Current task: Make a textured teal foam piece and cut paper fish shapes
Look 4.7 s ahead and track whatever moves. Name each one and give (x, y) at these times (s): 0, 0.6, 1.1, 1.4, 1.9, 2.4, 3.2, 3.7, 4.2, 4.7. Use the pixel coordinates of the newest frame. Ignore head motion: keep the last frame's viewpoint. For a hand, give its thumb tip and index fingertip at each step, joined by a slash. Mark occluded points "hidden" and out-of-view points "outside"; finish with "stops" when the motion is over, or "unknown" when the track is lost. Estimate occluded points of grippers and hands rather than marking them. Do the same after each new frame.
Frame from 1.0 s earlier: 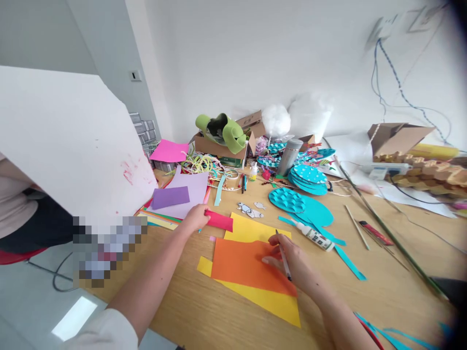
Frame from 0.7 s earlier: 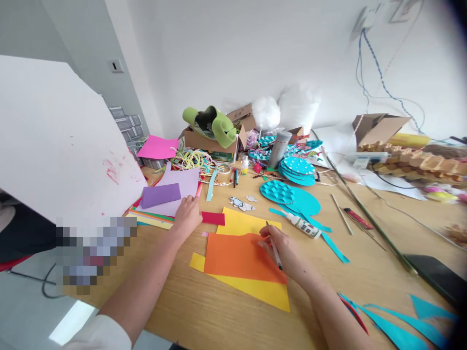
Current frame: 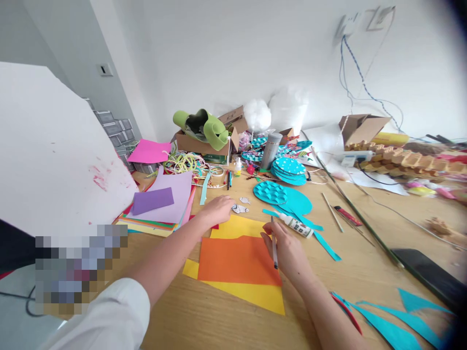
white pen: (274, 245) (275, 245) (275, 244) (276, 244) (283, 246) (284, 245) (286, 242) (283, 243) (294, 241) (295, 241)
small round paper fish with dark outline: (242, 209) (242, 209) (240, 204) (239, 204) (246, 215) (253, 226) (251, 234) (250, 235) (260, 226) (263, 224)
right hand: (264, 232)/(264, 232) (266, 231)/(265, 231) (268, 230)/(265, 230) (268, 230)/(266, 230) (262, 229)/(264, 229) (263, 231)/(264, 227) (262, 231)/(264, 225) (260, 232)/(264, 228) (272, 225)/(276, 223) (275, 224)/(279, 222)

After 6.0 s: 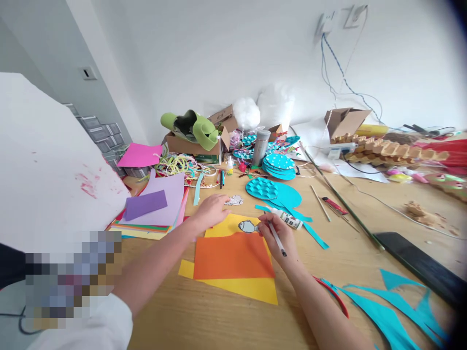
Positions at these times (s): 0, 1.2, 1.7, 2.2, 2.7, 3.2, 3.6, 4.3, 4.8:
white pen: (277, 238) (278, 238) (278, 238) (279, 238) (279, 238) (277, 235) (258, 212) (279, 230) (269, 245)
small round paper fish with dark outline: (247, 227) (251, 225) (251, 226) (251, 225) (250, 225) (251, 225) (243, 208) (243, 204) (243, 204)
white paper fish with fins: (231, 200) (225, 198) (223, 199) (223, 197) (224, 195) (213, 197) (210, 198) (244, 224) (246, 241)
left hand: (229, 211)/(233, 204) (226, 197)/(225, 193) (225, 195)/(223, 194) (223, 192)/(221, 191) (226, 195)/(217, 193) (221, 194)/(212, 194) (215, 200)/(209, 199) (227, 221)/(225, 222) (247, 264)/(252, 250)
right hand: (260, 224)/(260, 222) (265, 221)/(264, 221) (265, 221)/(264, 222) (266, 221)/(265, 221) (266, 221)/(265, 222) (264, 221)/(263, 221) (251, 206)/(250, 205) (256, 223)/(258, 222) (261, 236)/(256, 235)

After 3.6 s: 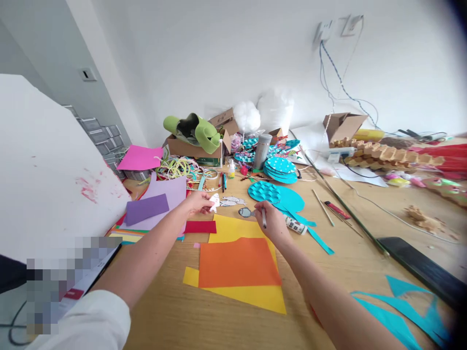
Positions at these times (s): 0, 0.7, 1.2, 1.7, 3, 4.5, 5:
white pen: (263, 217) (286, 236) (275, 252) (283, 253) stops
white paper fish with fins: (214, 202) (250, 231) (253, 247) (256, 244) stops
left hand: (219, 204)/(212, 203) (233, 226)/(230, 228) (254, 271)/(258, 256) (259, 275)/(262, 256) (262, 273)/(265, 253) (265, 276)/(263, 253) (264, 276)/(263, 253)
right hand: (256, 211)/(255, 210) (262, 229)/(264, 227) (267, 241)/(261, 241) (274, 246)/(267, 241) (278, 243)/(270, 240) (277, 238)/(272, 240) (276, 239)/(271, 240)

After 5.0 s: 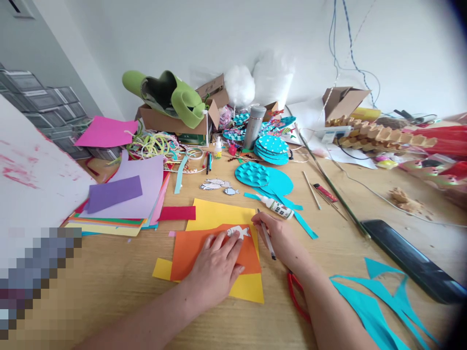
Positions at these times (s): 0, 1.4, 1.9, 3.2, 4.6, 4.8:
white pen: (267, 237) (248, 211) (248, 216) (248, 216) (258, 212) (258, 212)
left hand: (243, 265)/(244, 240) (249, 262)/(242, 241) (246, 264)/(240, 243) (246, 261)/(240, 255) (244, 255)/(244, 238) (245, 254)/(246, 236)
right hand: (259, 225)/(254, 225) (233, 212)/(238, 217) (234, 215)/(237, 224) (239, 214)/(240, 222) (250, 212)/(250, 220) (251, 214)/(251, 221)

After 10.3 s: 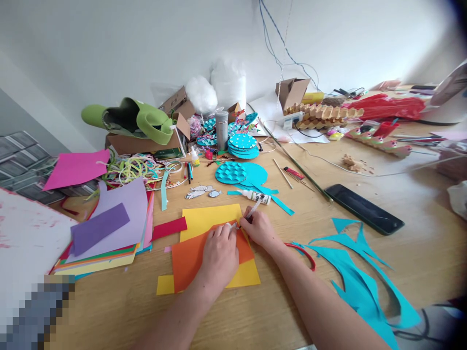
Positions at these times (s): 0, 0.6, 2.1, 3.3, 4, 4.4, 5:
white pen: (252, 211) (250, 212) (247, 214) (242, 228) (247, 223) (246, 221) (247, 219)
left hand: (232, 243)/(236, 230) (232, 243)/(238, 229) (216, 241)/(231, 214) (214, 237)/(227, 212) (225, 235)/(231, 225) (227, 234)/(231, 237) (227, 235)/(231, 238)
right hand: (243, 220)/(246, 224) (242, 220)/(246, 224) (235, 222)/(240, 223) (230, 235)/(228, 237) (237, 232)/(238, 234) (235, 232)/(238, 232) (235, 230)/(240, 231)

